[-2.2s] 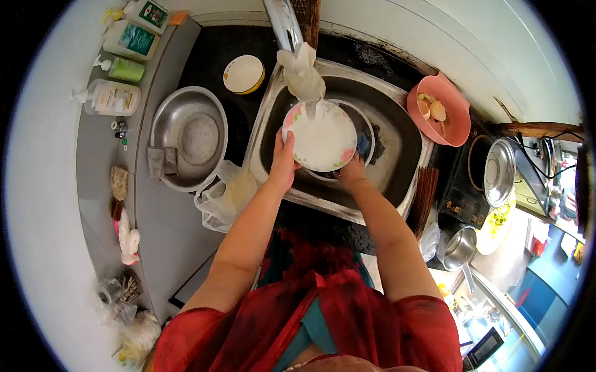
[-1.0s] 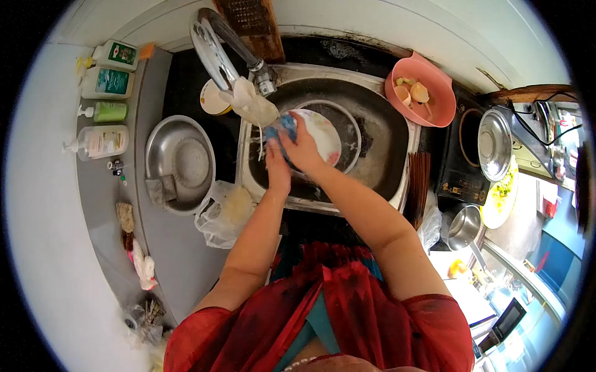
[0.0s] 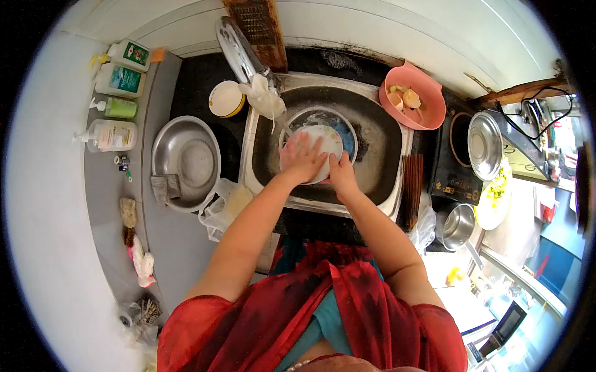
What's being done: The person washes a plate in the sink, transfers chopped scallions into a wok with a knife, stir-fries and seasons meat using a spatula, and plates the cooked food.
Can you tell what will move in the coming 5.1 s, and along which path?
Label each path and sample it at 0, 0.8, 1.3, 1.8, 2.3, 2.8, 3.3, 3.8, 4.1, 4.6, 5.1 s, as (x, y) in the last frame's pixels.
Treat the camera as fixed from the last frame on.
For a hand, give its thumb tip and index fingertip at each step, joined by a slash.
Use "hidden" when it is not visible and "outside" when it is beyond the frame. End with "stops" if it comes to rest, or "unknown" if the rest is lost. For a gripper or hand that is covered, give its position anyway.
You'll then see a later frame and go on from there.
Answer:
white floral plate: (315, 153) (323, 148) (321, 149) (344, 155) (406, 199) (490, 267) (522, 260) (540, 222) (545, 201) (552, 167) (549, 110)
left hand: (325, 159)/(320, 139) (259, 126)/(262, 121) (259, 116)/(264, 117) (250, 94)/(263, 96) (328, 175)/(329, 168) (454, 249)/(457, 242) (505, 247)/(506, 243) (521, 225)/(520, 220) (522, 225)/(521, 222) (531, 199)/(529, 195) (533, 186)/(531, 184)
right hand: (331, 154)/(332, 153) (346, 162)/(351, 142) (342, 165)/(349, 148) (362, 175)/(368, 160) (421, 222)/(427, 206) (489, 283)/(495, 273) (521, 274)/(525, 267) (542, 234)/(543, 227) (547, 211)/(548, 203) (556, 175)/(556, 167) (554, 117)/(552, 109)

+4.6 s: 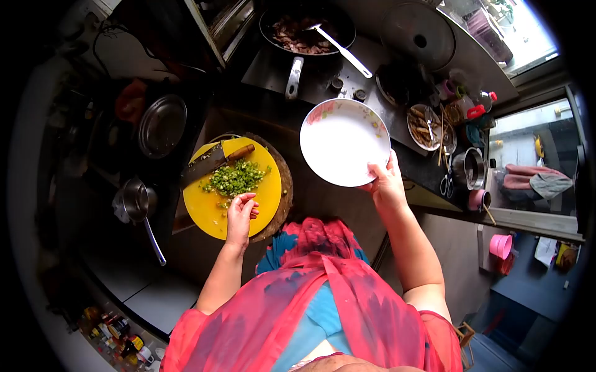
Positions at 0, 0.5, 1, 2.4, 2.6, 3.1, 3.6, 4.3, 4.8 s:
white floral plate: (345, 142) (349, 42) (307, 24) (357, 25) (354, 24) (348, 23) (353, 37) (386, 122) (382, 120)
left hand: (252, 200)/(253, 195) (265, 180)/(265, 176) (266, 188)/(265, 184) (263, 166)/(262, 162) (259, 172)/(258, 168) (253, 174)/(253, 170) (258, 160)/(258, 156) (364, 130)/(359, 115) (362, 124)/(356, 111)
right hand: (368, 161)/(373, 146) (371, 54)/(371, 45) (329, 30)/(327, 23) (381, 36)/(380, 29) (378, 33)/(376, 25) (373, 36)/(372, 28) (380, 52)/(378, 47) (399, 140)/(401, 130) (391, 138)/(396, 129)

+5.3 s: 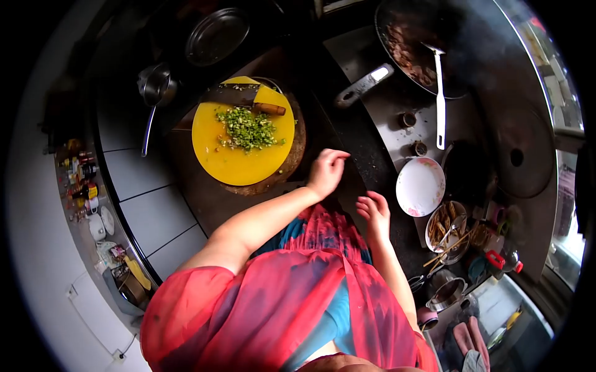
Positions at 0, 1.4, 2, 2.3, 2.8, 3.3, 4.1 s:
cleaver with wooden handle: (237, 97) (269, 120) (269, 81) (413, 25) (448, 33) (285, 99) (277, 107)
chopped scallions: (248, 128) (258, 128) (278, 87) (404, 24) (232, 123) stops
left hand: (339, 160)/(345, 155) (253, 141)/(245, 121) (236, 90)/(237, 72) (376, 14)/outside (433, 33)/(435, 18) (211, 52)/(210, 54) (230, 147)/(226, 140)
right hand: (367, 198)/(368, 193) (277, 147)/(279, 150) (269, 120)/(272, 123) (400, 65)/(404, 74) (451, 68)/(457, 67) (309, 139)/(316, 132) (288, 131)/(292, 127)

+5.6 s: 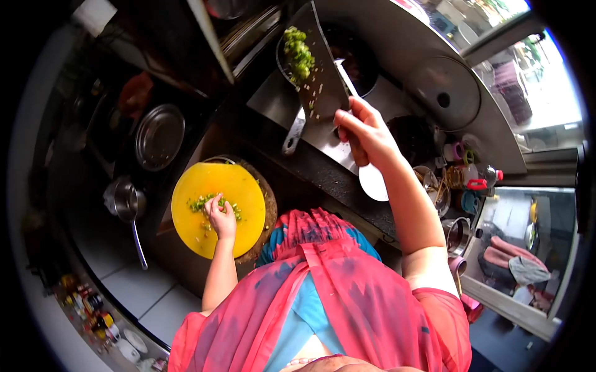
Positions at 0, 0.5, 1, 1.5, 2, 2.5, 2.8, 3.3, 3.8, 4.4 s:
cleaver with wooden handle: (319, 74) (357, 56) (342, 57) (218, 190) (214, 197) (215, 192) stops
chopped scallions: (298, 53) (344, 41) (330, 39) (210, 209) stops
metal spatula: (346, 76) (346, 76) (346, 76) (346, 76) (346, 76) (350, 85) (362, 79) (346, 71) (335, 67) (348, 57)
left hand: (226, 204)/(221, 194) (232, 207)/(227, 197) (230, 209)/(225, 201) (219, 224)/(213, 219) (205, 230)/(204, 230) (252, 156)/(247, 151) (306, 121)/(306, 131) (312, 122)/(310, 134) stops
right hand: (337, 113)/(337, 114) (363, 84)/(364, 85) (351, 86)/(350, 85) (250, 201)/(249, 196) (244, 221)/(234, 211) (372, 127)/(358, 116) (388, 118)/(377, 103) (368, 114)/(358, 100) (354, 105)/(344, 93) (374, 81)/(366, 72)

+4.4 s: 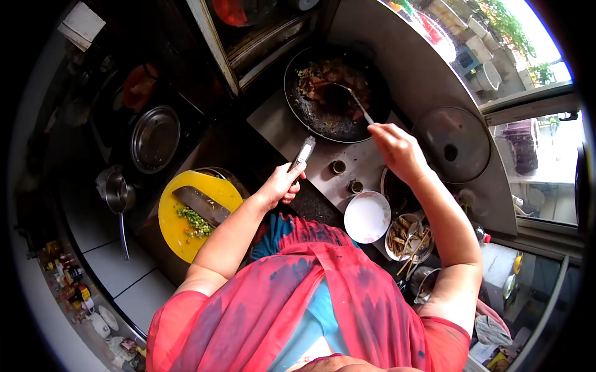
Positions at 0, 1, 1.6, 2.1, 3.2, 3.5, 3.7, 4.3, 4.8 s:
metal spatula: (358, 104) (371, 72) (358, 132) (365, 86) (382, 83) (403, 117) (365, 109) (358, 74) (357, 127)
right hand: (378, 139)/(372, 127) (386, 96)/(383, 86) (390, 191)/(381, 167) (377, 137)/(369, 115) (419, 99)/(414, 94) (435, 110)/(430, 108) (401, 115)/(395, 112) (366, 81)/(363, 74) (383, 172)/(373, 151)

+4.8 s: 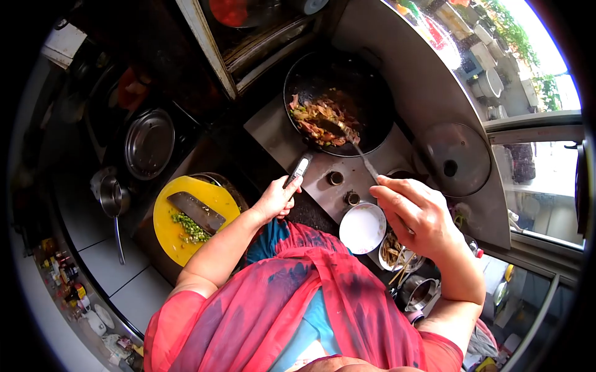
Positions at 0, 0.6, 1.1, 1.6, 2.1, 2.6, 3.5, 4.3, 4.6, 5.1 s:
metal spatula: (359, 153) (325, 118) (362, 137) (408, 120) (380, 108) (355, 126) (370, 127) (375, 146) (370, 153) (359, 165)
right hand: (384, 208)/(375, 188) (346, 152)/(342, 140) (392, 190)/(378, 175) (434, 122)/(428, 117) (405, 145)/(401, 135) (394, 141)/(388, 137) (382, 176)/(380, 164) (402, 200)/(399, 192) (412, 201)/(407, 191) (377, 216)/(378, 209)

